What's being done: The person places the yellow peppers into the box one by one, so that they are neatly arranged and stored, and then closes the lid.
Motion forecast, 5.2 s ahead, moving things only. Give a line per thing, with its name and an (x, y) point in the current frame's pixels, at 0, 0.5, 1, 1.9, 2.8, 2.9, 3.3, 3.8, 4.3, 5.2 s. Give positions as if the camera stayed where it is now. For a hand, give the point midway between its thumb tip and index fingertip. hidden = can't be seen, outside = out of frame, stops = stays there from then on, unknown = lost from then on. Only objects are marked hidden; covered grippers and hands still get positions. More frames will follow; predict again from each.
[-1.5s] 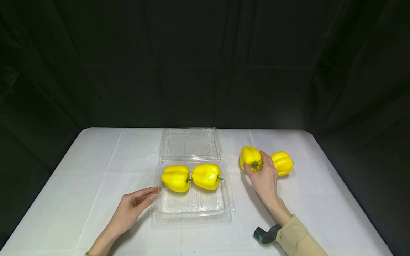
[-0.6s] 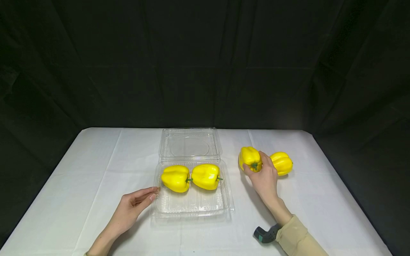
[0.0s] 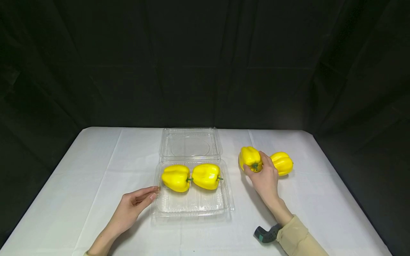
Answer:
yellow bell pepper: (250, 159) (250, 160) (249, 159) (248, 160) (246, 159) (245, 159) (243, 158) (240, 159) (238, 159) (231, 162)
right hand: (257, 158) (258, 158) (257, 158) (256, 157) (254, 157) (254, 157) (252, 157) (250, 157) (249, 157) (242, 160)

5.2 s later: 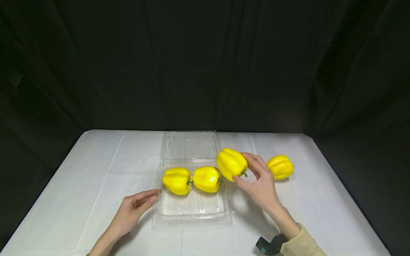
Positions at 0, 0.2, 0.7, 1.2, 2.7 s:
yellow bell pepper: (232, 164) (230, 166) (226, 167) (223, 169) (211, 177)
right hand: (242, 163) (241, 164) (238, 166) (236, 167) (228, 174)

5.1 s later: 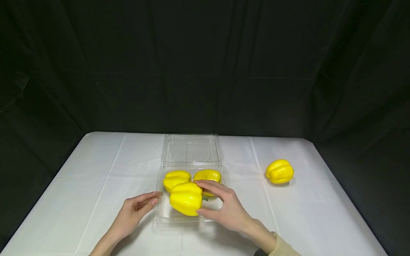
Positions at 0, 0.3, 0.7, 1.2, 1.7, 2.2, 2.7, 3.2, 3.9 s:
yellow bell pepper: hidden (184, 199) (180, 201) (178, 201) (177, 202) (177, 203) (176, 205) stops

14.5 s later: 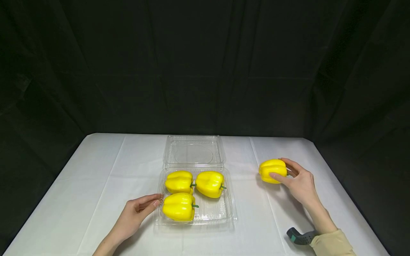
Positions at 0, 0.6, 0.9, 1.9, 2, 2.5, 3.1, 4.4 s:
yellow bell pepper: (273, 171) (269, 171) (266, 172) (258, 175) (257, 175) (252, 178) (244, 182) (222, 198)
right hand: (281, 164) (276, 164) (274, 164) (266, 167) (265, 167) (260, 169) (252, 174) (231, 189)

